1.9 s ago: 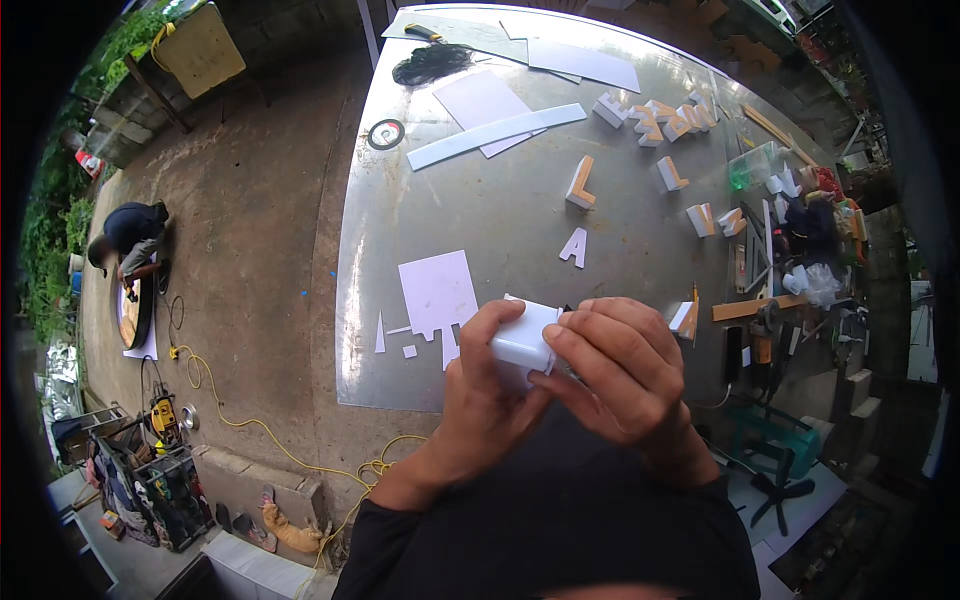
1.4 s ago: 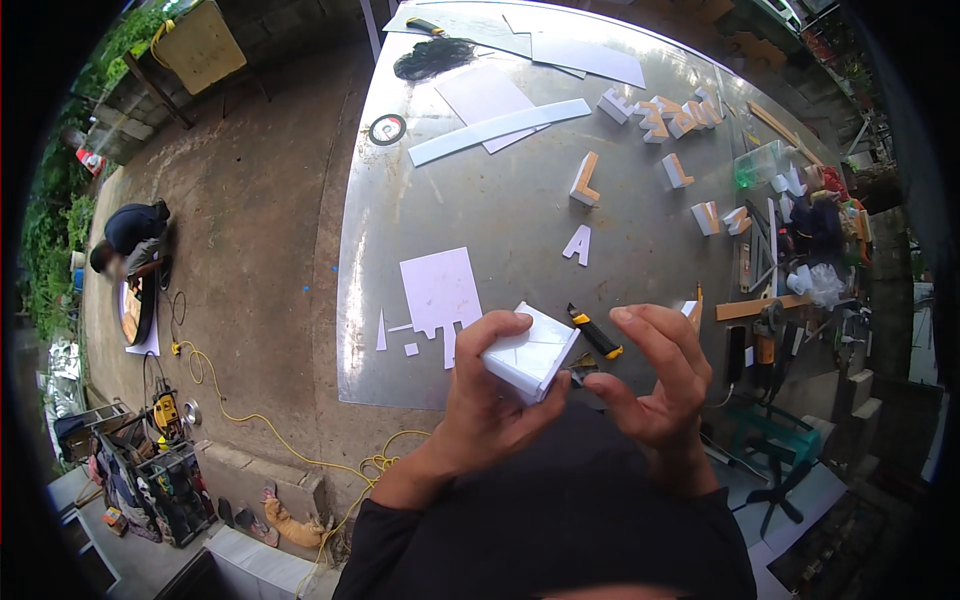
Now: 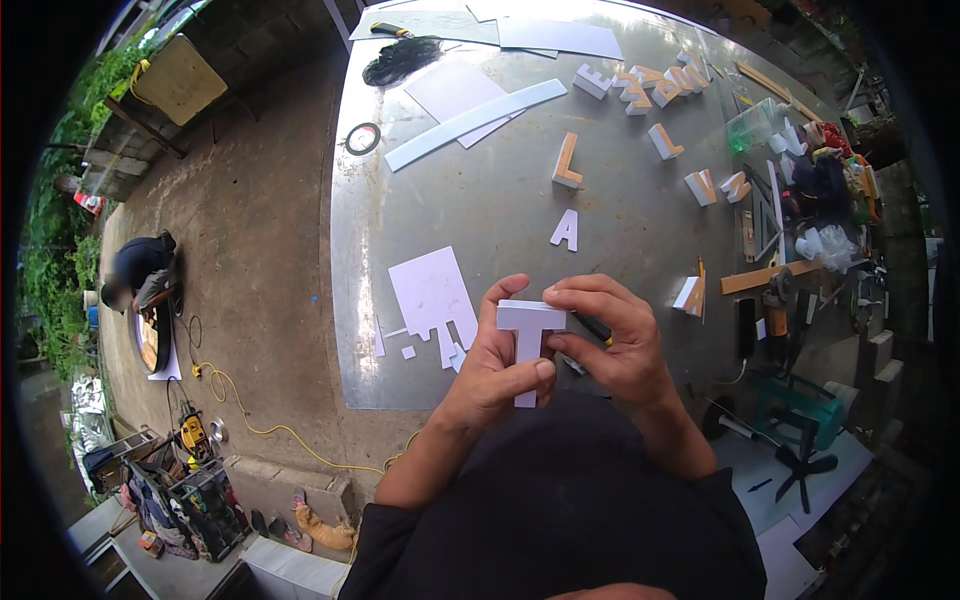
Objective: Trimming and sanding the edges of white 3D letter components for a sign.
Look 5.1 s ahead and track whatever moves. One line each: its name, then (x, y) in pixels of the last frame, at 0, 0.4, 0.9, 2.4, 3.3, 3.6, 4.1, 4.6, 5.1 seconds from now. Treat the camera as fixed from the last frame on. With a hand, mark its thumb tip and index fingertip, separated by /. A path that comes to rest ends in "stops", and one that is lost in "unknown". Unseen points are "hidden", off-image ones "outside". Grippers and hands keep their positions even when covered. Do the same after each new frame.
flat white letter T cutout: (530, 339) (563, 332) (609, 319) (716, 327) (725, 315) (723, 314) (722, 309) (696, 330) (677, 315)
hollow white 3D letter T shell: (531, 315) (560, 314) (605, 308) (708, 323) (697, 309) (695, 307) (691, 303) (685, 308) (665, 299)
left hand: (549, 363)/(523, 277) (582, 354)/(546, 280) (607, 345)/(577, 319) (722, 349)/(687, 316) (701, 338)/(712, 315) (696, 340)/(709, 307) (696, 336)/(700, 304) (699, 351)/(663, 319) (681, 338)/(663, 311)
right hand: (556, 342)/(554, 297) (588, 339)/(570, 297) (618, 308)/(620, 285) (724, 322)/(736, 294) (723, 310)/(742, 285) (725, 309)/(741, 283) (726, 310)/(740, 271) (697, 330)/(701, 278) (688, 308)/(690, 279)

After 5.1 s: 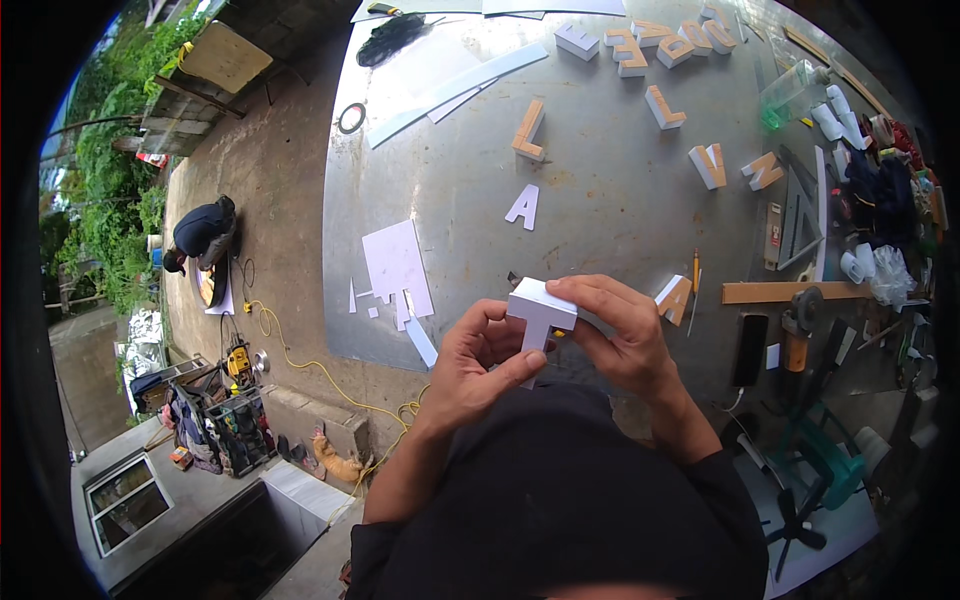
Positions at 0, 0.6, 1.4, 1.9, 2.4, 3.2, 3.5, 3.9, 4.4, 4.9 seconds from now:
flat white letter T cutout: (537, 327) (517, 300) (423, 347) (351, 331) (330, 336) (303, 371) (305, 368) (302, 371) (307, 373) (304, 387)
hollow white 3D letter T shell: (542, 303) (557, 287) (572, 273) stops
dark folded sandpaper: hidden (535, 343) (535, 343) (535, 343) (513, 337) (362, 366) (348, 385) (330, 385) (341, 379) (335, 371)
left hand: (537, 355)/(527, 317) (517, 322)/(516, 314) (421, 376)/(425, 364) (348, 356)/(354, 344) (328, 348)/(336, 325) (314, 385)/(291, 353) (315, 377)/(291, 348) (306, 382)/(296, 357) (298, 374)/(316, 386) (296, 382)/(307, 400)
right hand: (568, 320)/(554, 285) (575, 277)/(571, 254) (543, 328)/(540, 302) (536, 345)/(543, 324) (508, 345)/(512, 341) (345, 373)/(314, 350) (328, 383)/(300, 368) (309, 374)/(277, 354) (323, 371)/(287, 352) (315, 363)/(286, 341)

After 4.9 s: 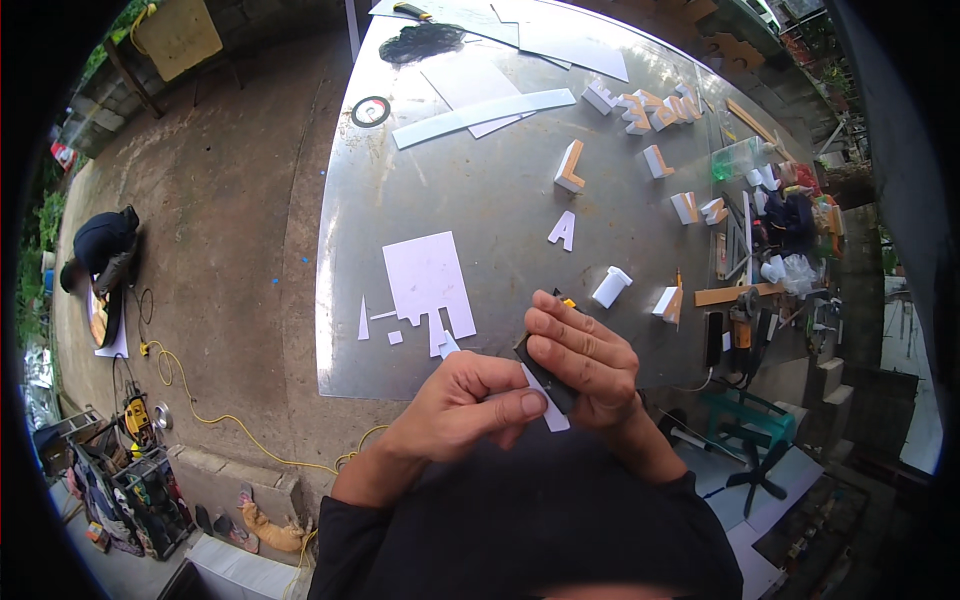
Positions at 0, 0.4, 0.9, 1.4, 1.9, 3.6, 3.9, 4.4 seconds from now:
flat white letter T cutout: (542, 397) (518, 385) (512, 368) (520, 394) (507, 392) (495, 396) (491, 391) (487, 403)
dark folded sandpaper: (546, 375) (574, 374) (572, 372) (554, 364) (550, 361) (526, 366) (532, 357) (523, 371)
left hand: (535, 393)/(534, 418) (511, 379)/(533, 400) (537, 364)/(538, 330) (524, 366)/(524, 348) (531, 365)/(524, 350) (516, 357)/(503, 340) (514, 367)/(494, 356) (520, 363)/(508, 344)
right hand: (541, 364)/(525, 334) (559, 380)/(570, 346) (567, 369)/(553, 338) (558, 379)/(535, 361) (551, 367)/(527, 346) (541, 383)/(505, 360) (534, 373)/(506, 353) (536, 378)/(513, 355)

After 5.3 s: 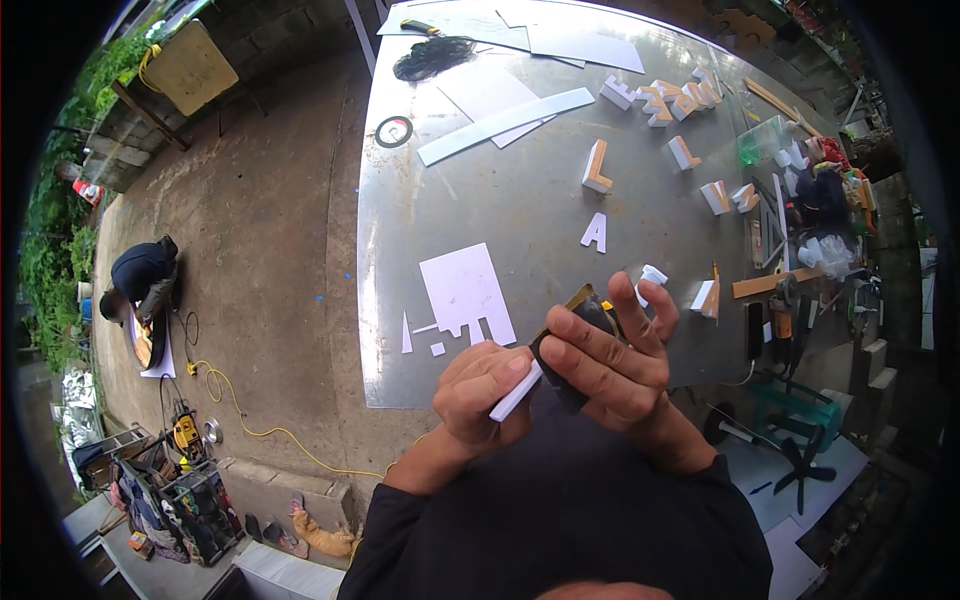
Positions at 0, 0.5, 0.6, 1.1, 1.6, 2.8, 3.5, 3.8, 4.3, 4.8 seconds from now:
flat white letter T cutout: (516, 391) (508, 408) (511, 397) (512, 402) (511, 405) (508, 409) (511, 388) (505, 405) (513, 390) (503, 404)
dark folded sandpaper: (571, 345) (565, 372) (566, 358) (569, 358) (564, 365) (558, 374) (568, 342) (555, 376) (568, 344) (552, 377)
right hand: (561, 376)/(536, 353) (556, 375)/(532, 350) (552, 389)/(526, 365) (546, 398)/(519, 381) (550, 394)/(522, 373) (552, 389)/(527, 366) (558, 386)/(530, 364) (555, 384)/(526, 364) (559, 385)/(523, 370) (556, 381)/(528, 359)

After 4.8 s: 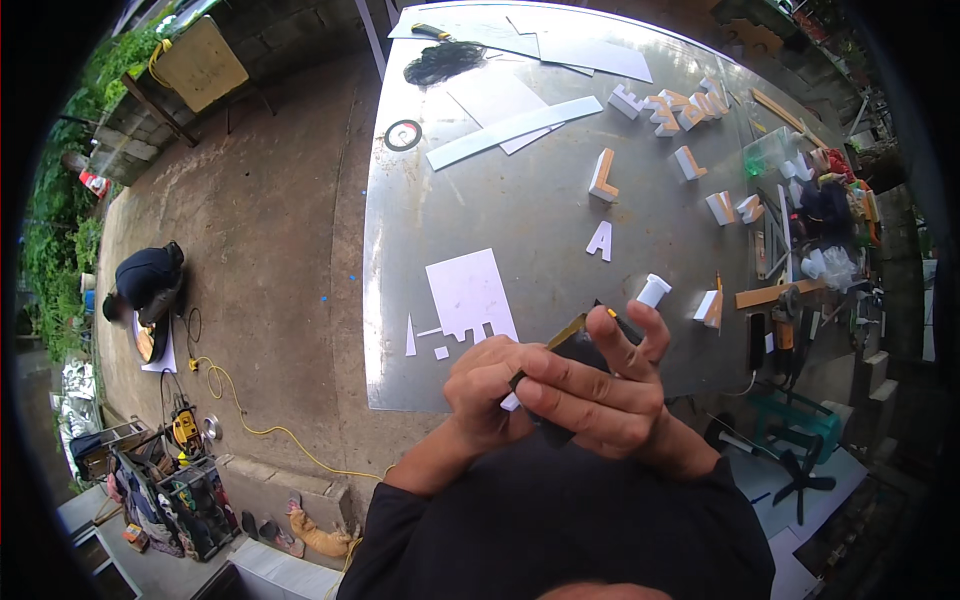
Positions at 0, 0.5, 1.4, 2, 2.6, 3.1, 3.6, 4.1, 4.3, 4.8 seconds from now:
dark folded sandpaper: (558, 376) (573, 348) (570, 352) (571, 343) (574, 344) (561, 363) (564, 364) (572, 343) (573, 341) (564, 370)

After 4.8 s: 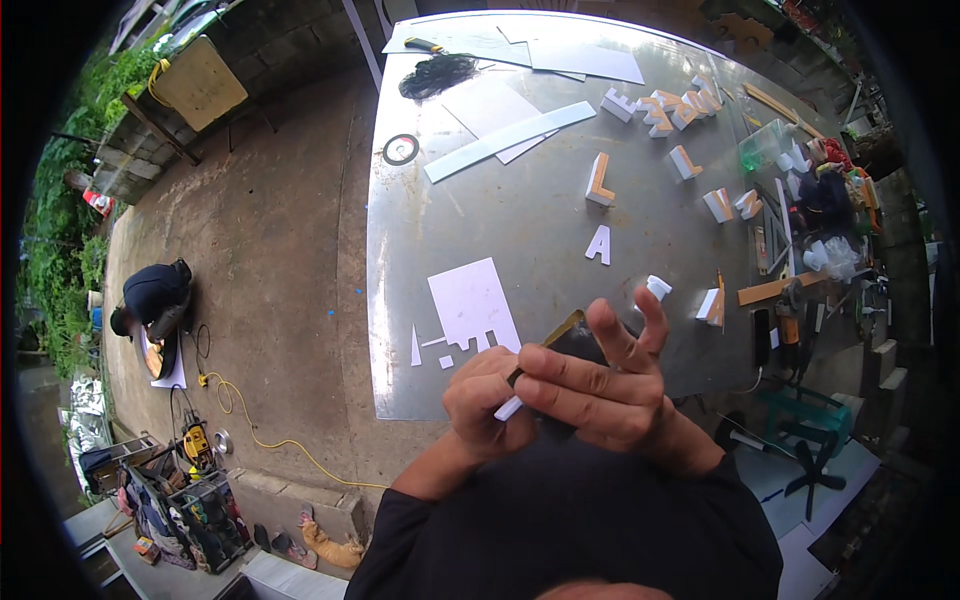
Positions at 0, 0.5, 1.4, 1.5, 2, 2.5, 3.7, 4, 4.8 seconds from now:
flat white letter T cutout: (509, 408) (509, 403) (508, 386) (507, 399) (506, 395) (505, 396) (507, 390) (502, 385) (507, 382)
dark folded sandpaper: (557, 372) (558, 363) (561, 342) (552, 363) (560, 354) (564, 353) (559, 348) (557, 347) (558, 340)
right hand: (563, 375)/(530, 362) (550, 393)/(517, 377) (558, 365)/(527, 348) (559, 364)/(527, 348) (559, 375)/(525, 360) (555, 373)/(528, 356) (562, 371)/(524, 354) (560, 358)/(523, 341) (558, 368)/(520, 354)

